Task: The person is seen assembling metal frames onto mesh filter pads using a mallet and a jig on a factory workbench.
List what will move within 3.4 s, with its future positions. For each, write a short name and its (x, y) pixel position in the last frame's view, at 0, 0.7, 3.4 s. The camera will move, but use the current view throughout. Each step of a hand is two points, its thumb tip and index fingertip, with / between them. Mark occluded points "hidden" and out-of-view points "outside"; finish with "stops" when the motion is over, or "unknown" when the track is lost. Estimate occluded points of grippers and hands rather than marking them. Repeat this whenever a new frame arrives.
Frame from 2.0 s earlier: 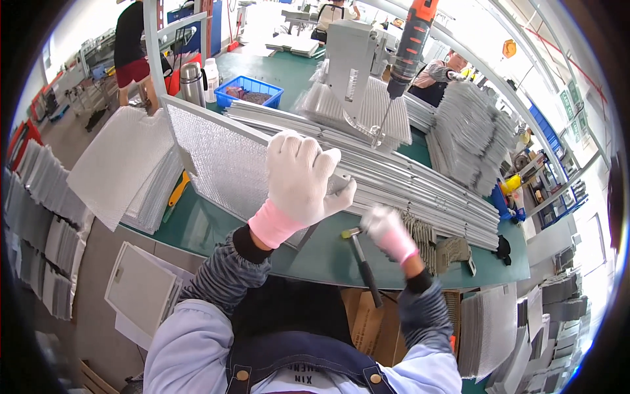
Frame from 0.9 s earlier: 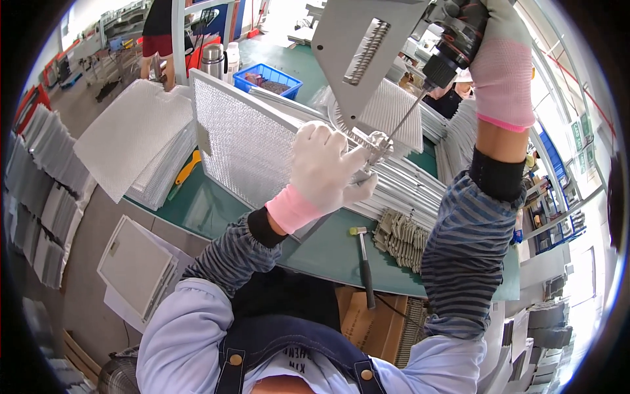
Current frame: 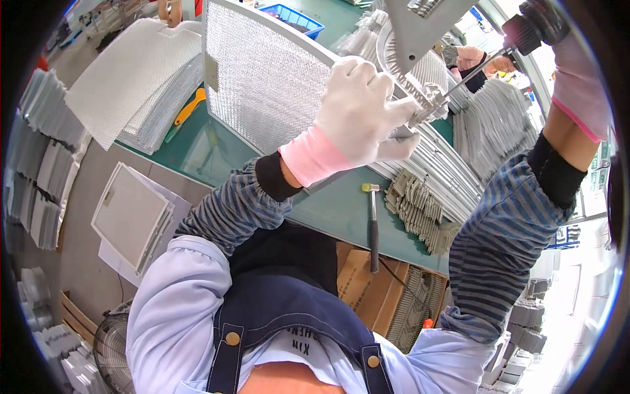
framed aluminium mesh filter: (278, 98) (276, 86) (317, 221)
orange and black electric screwdriver with screw feeder: (532, 25) (499, 29) (469, 95)
left hand: (413, 134)/(408, 112) (415, 137)/(403, 116) (321, 198)/(321, 178)

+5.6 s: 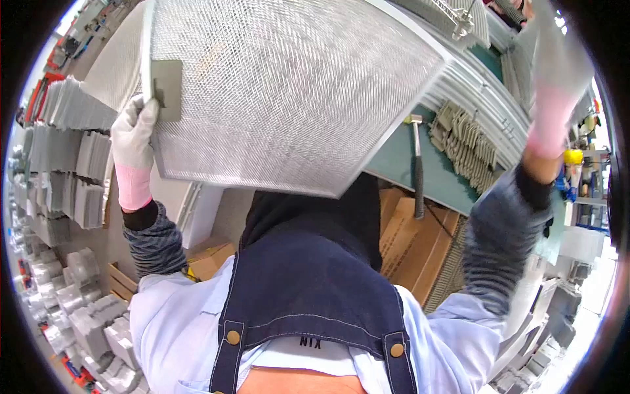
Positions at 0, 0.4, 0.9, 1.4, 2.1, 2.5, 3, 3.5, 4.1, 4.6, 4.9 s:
framed aluminium mesh filter: (281, 94) (290, 121) (275, 21) (280, 16) (280, 20) (229, 59) (272, 157) (284, 131) (300, 52) (303, 20) (313, 20)
yellow-tipped mallet with black handle: (418, 163) (418, 163) (418, 163) (425, 154) (545, 55) (523, 123) (427, 152) (424, 162) (424, 162) (427, 161) (464, 143)
left hand: (136, 114)/(140, 109) (183, 94)/(204, 99) (399, 54)/outside (420, 51)/outside (436, 36)/(402, 4) (357, 124)/(330, 79) (296, 223)/(299, 212) (328, 214)/(333, 196) (422, 70)/outside (463, 52)/outside (462, 52)/(435, 5)
right hand: (502, 70)/(514, 56) (385, 155)/(379, 128) (380, 97)/(385, 78) (418, 128)/(421, 120) (522, 31)/outside (490, 109)/(486, 63) (416, 140)/(421, 126) (371, 187)/(376, 170) (446, 57)/(432, 21) (409, 141)/(416, 133) (447, 116)/(442, 105)

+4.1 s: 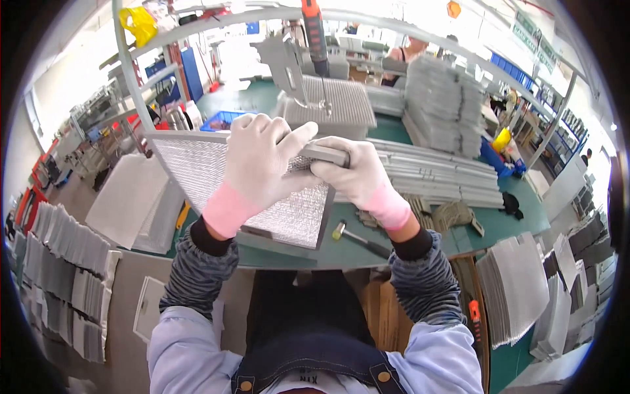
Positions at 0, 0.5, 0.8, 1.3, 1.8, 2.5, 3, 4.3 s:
framed aluminium mesh filter: (251, 192) (248, 173) (253, 171) (251, 173) (248, 173) (195, 189) (237, 191) (257, 270)
yellow-tipped mallet with black handle: (366, 243) (369, 242) (378, 210) (387, 87) (371, 98) (416, 143) (386, 159) (354, 226)
left hand: (312, 180)/(312, 132) (339, 154)/(303, 121) (339, 154)/(314, 134) (339, 143)/(315, 137) (341, 145)/(318, 138) (176, 171)/(175, 148) (322, 181)/(297, 159) (294, 321)/(297, 307)
right hand: (315, 168)/(306, 151) (349, 234)/(353, 226) (360, 199)/(355, 195) (368, 85)/(357, 67) (359, 101)/(349, 91) (398, 139)/(393, 131) (368, 157)/(359, 143) (341, 220)/(342, 210)

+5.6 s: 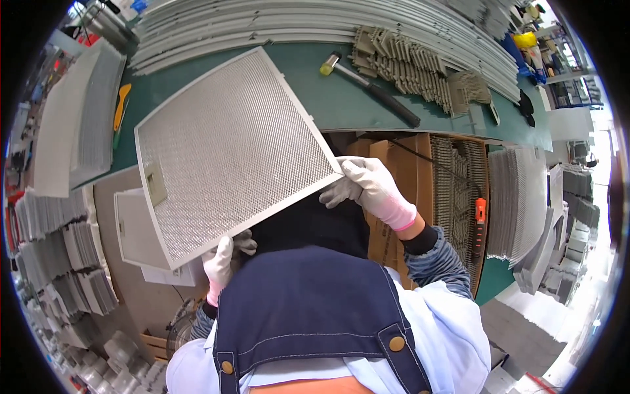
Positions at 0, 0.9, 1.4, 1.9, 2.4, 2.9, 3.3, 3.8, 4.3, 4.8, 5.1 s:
framed aluminium mesh filter: (231, 153) (215, 157) (213, 137) (214, 139) (187, 129) (218, 154) (240, 141) (197, 94) (220, 147) (121, 40) (166, 60)
left hand: (224, 234)/(239, 230) (214, 248)/(217, 261) (224, 227)/(236, 240) (228, 227)/(238, 240) (183, 226)/(184, 217) (159, 144)/(162, 122) (210, 131)/(212, 118) (133, 136)/(130, 121) (173, 170)/(173, 159) (62, 111)/(73, 91) (112, 98)/(121, 84)
right hand: (348, 159)/(324, 162) (306, 105)/(298, 92) (301, 85)/(298, 63) (303, 88)/(302, 69) (310, 116)/(305, 102) (395, 23)/(385, 9) (306, 107)/(288, 91) (331, 34)/(309, 16) (328, 104)/(305, 85) unknown

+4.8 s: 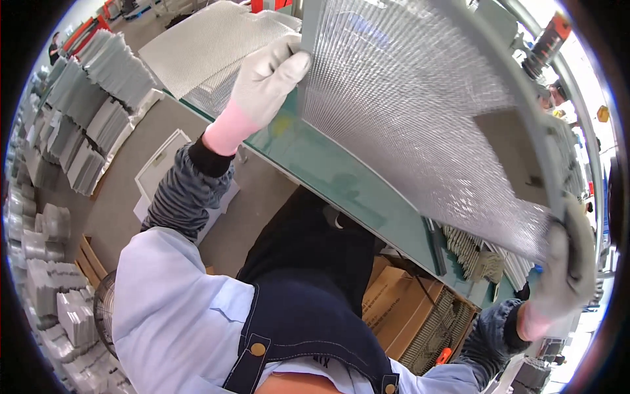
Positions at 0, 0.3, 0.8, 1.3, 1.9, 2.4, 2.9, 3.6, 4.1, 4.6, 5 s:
framed aluminium mesh filter: (418, 123) (391, 135) (393, 142) (413, 132) (370, 220) (378, 223) (384, 209) (319, 209) (334, 210) (332, 218) (327, 214)
left hand: (303, 63)/(314, 59) (313, 93)/(318, 88) (306, 132)/(309, 123) (317, 155)/(313, 129) (281, 200)/(286, 189) (282, 232)/(269, 201) (279, 217)/(284, 201) (288, 120)/(293, 121) (290, 105)/(285, 113) (289, 139)/(291, 133) (284, 157)/(286, 140)
right hand: (554, 225)/(563, 196) (503, 195)/(507, 174) (508, 190)/(509, 166) (525, 137)/(524, 119) (448, 183)/(447, 178) (488, 202)/(489, 193) (508, 204)/(507, 194) (425, 267)/(404, 258) (441, 272)/(423, 259) (390, 279)/(384, 265) (405, 263)/(409, 254)

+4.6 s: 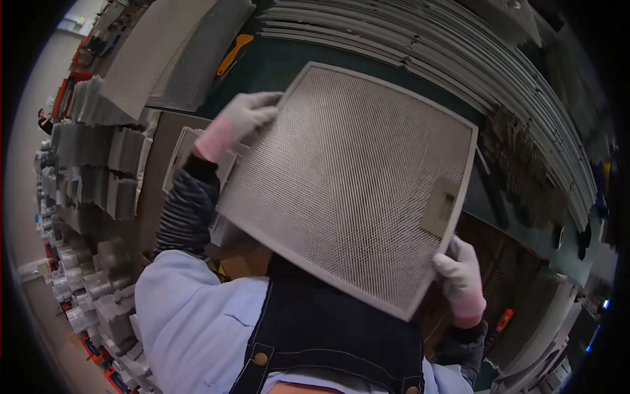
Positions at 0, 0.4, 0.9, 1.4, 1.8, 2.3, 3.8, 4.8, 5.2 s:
framed aluminium mesh filter: (354, 182) (351, 176) (351, 172) (351, 172) (351, 172) (351, 172) (400, 149) (370, 169) (370, 169)
yellow-tipped mallet with black handle: (491, 187) (491, 187) (497, 163) (247, 106) (262, 105) (252, 93) (247, 79) (407, 181) (494, 159)
left hand: (275, 105)/(279, 95) (280, 124)/(278, 104) (296, 123)/(297, 96) (249, 123)/(253, 90) (254, 120)/(265, 92) (249, 111)/(251, 81) (250, 84)/(250, 64) (411, 192)/(412, 170) (323, 97)/(317, 66)
right hand: (434, 254)/(427, 233) (456, 223)/(459, 210) (487, 165)/(486, 156) (325, 84)/(322, 70) (325, 88)/(321, 72) (342, 89)/(341, 70) (531, 280)/(530, 220) (414, 149)/(421, 131) (486, 152)/(481, 137)

